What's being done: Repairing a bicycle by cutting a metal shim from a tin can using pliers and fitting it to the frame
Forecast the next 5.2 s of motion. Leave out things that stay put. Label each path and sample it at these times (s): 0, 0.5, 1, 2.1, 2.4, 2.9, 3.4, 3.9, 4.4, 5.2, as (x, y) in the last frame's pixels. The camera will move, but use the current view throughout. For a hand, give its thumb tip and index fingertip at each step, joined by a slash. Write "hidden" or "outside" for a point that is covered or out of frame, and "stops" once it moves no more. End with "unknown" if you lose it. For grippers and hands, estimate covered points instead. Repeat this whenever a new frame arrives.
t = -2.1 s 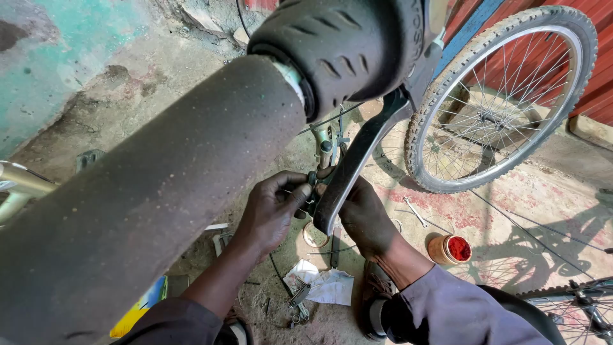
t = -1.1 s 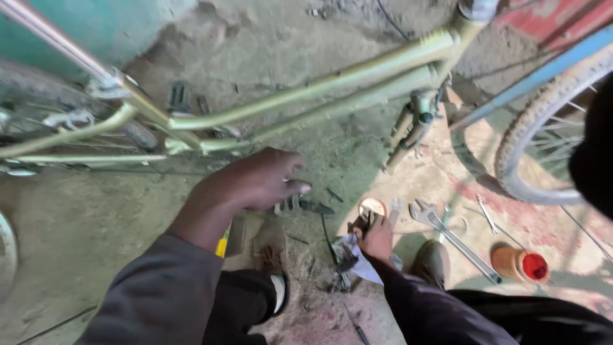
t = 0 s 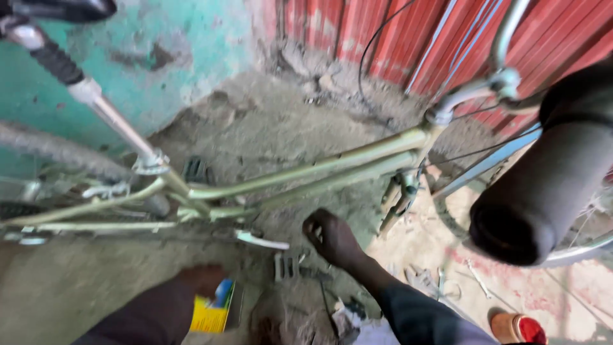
yellow and silver rectangular tin can: (215, 309) (224, 288) (280, 254) (352, 294) (357, 288) (360, 280) (354, 292) (371, 270) (375, 280) (336, 276)
left hand: (211, 305)/(223, 283) (237, 248)/(226, 271) (272, 223)/(265, 225) (329, 258)/(323, 262) (330, 251)/(329, 257) (335, 244)/(338, 241) (345, 239)/(356, 238) (350, 238)/(346, 242) (344, 233)/(341, 234) (308, 233)/(304, 235)
right hand: (305, 229)/(305, 231) (350, 242)/(349, 218) (339, 254)/(342, 235) (361, 269)/(359, 265) (370, 263)/(368, 263) (356, 281)/(366, 269) (354, 338)/(364, 234) (341, 301)/(376, 251) (422, 262)/(416, 239) outside/(349, 320)

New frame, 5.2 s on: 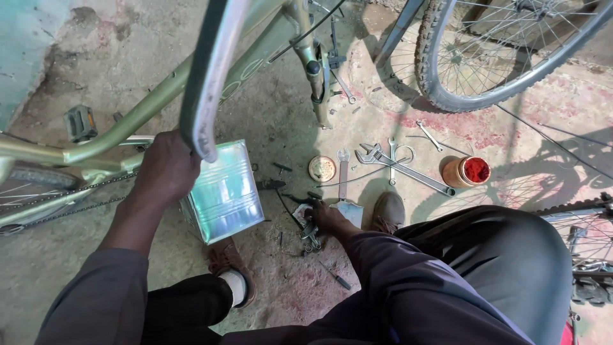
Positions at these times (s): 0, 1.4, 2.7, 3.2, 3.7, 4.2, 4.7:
yellow and silver rectangular tin can: (223, 193) (254, 246) (289, 265) (285, 248) (288, 251) (286, 267) (287, 270)
thin dark-handled screwdriver: (338, 278) (287, 178) (299, 216) (314, 195) (303, 203) (302, 197) (284, 213)
left hand: (199, 153)/(196, 157) (224, 182)/(218, 189) (283, 199)/(290, 188) (288, 201)/(293, 192) (291, 200)/(287, 199) (270, 203)/(277, 196) (263, 204)/(272, 200)
right hand: (316, 234)/(312, 211) (300, 161)/(298, 146) (311, 228)/(306, 216) (348, 194)/(369, 202) (326, 210)/(319, 193) (335, 223)/(350, 179) (312, 222)/(303, 199)

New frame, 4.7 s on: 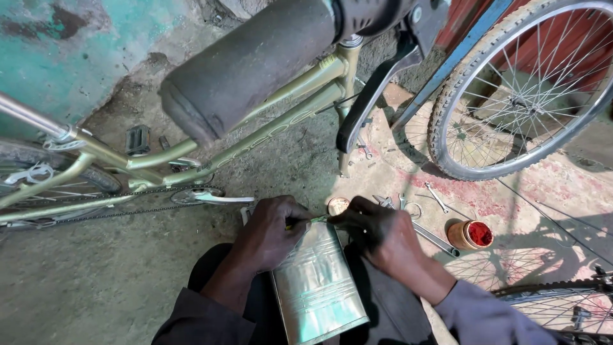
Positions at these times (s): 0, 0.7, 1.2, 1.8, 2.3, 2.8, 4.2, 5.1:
yellow and silver rectangular tin can: (317, 284) (311, 286) (305, 275) (316, 268) (319, 269) (328, 237) (309, 247) (347, 256)
thin dark-handled screwdriver: (337, 222) (367, 212) (361, 201) (378, 202) (361, 205) (380, 187) (352, 220) hidden
left hand: (304, 223)/(311, 221) (312, 234)/(309, 229) (271, 243)/(270, 240) (287, 230)/(296, 225) (309, 217)/(312, 218) (309, 228)/(292, 156) (307, 198)/(319, 202) (327, 269)/(332, 226)
right hand: (346, 242)/(340, 222) (355, 216)/(348, 211) (345, 211)/(345, 211) (360, 212)/(361, 218) (343, 233)/(356, 196) (367, 238)/(371, 195) (359, 234)/(349, 213) (367, 270)/(372, 268)

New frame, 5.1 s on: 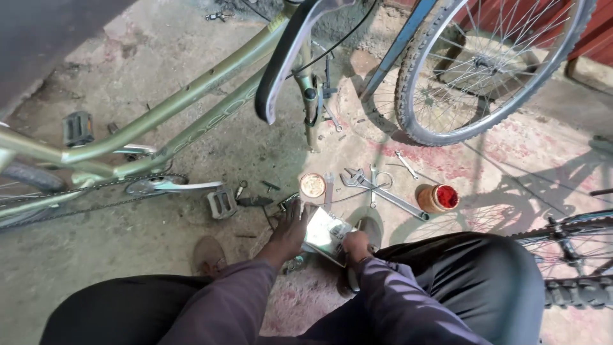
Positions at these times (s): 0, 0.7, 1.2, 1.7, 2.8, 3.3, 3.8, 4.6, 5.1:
yellow and silver rectangular tin can: (324, 233) (307, 200) (287, 257) (286, 248) (279, 245) (280, 246) (280, 242) (283, 244) (284, 246)
thin dark-handled screwdriver: hidden (355, 135) (328, 200) (339, 204) (311, 175) (305, 175) (315, 181) (304, 179) (296, 173)
left hand: (302, 250)/(304, 206) (307, 188)/(292, 159) (271, 194)/(269, 192) (289, 179)/(286, 177) (278, 180)/(283, 184) (278, 178)/(285, 176) (282, 173)/(285, 174) (282, 174)/(285, 176) (276, 184)/(288, 179)
right hand: (346, 243)/(350, 241) (358, 138)/(347, 140) (302, 226)/(308, 201) (350, 217)/(339, 193) (332, 180)/(317, 166) (322, 187)/(332, 187) (340, 216)/(313, 175) (338, 215)/(305, 175) (313, 170)/(298, 156)

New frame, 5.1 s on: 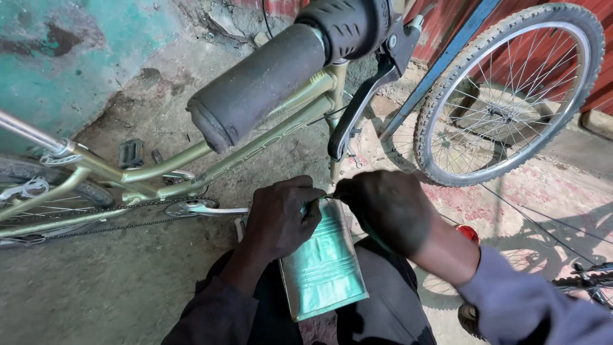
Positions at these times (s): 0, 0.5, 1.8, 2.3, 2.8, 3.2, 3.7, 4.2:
yellow and silver rectangular tin can: (322, 261) (321, 256) (310, 256) (323, 256) (320, 264) stops
thin dark-handled screwdriver: (335, 196) (327, 206) (311, 205) (321, 195) (326, 212) (323, 205) (331, 212) (321, 216)
left hand: (316, 206)/(325, 202) (306, 202)/(307, 201) (294, 199)/(301, 197) (299, 200)/(308, 200) (305, 205)/(308, 208) (303, 205)/(309, 205) (300, 207)/(306, 204) (297, 208)/(302, 207)
right hand: (350, 194)/(338, 182) (354, 238)/(332, 210) (319, 232)/(312, 214) (331, 192)/(323, 190) (352, 254)/(329, 217) (350, 217)/(336, 218) (343, 221)/(343, 219) (343, 238)/(323, 222)

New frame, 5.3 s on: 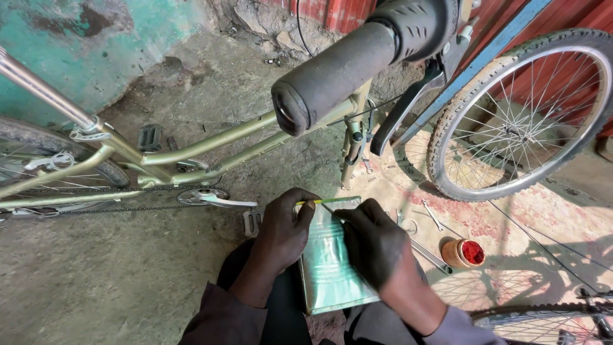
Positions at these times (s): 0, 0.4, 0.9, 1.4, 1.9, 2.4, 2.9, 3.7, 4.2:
thin dark-handled screwdriver: (332, 212) (323, 209) (339, 203) (333, 212) (332, 208) (338, 202) (317, 208) (313, 207) (312, 203)
left hand: (311, 203)/(320, 204) (304, 203)/(310, 200) (306, 203)/(315, 201) (308, 202)/(320, 201) (309, 203)/(322, 201) (305, 202)/(320, 201) (295, 198)/(311, 201) (291, 198)/(306, 202) (291, 202)/(309, 204)
right hand: (352, 231)/(334, 218) (332, 229)/(330, 223) (337, 200)/(342, 197) (348, 225)/(335, 214) (350, 233)/(336, 224) (344, 209)/(346, 202) (328, 234)/(321, 220) (328, 229)/(314, 212) (320, 202)/(318, 208)

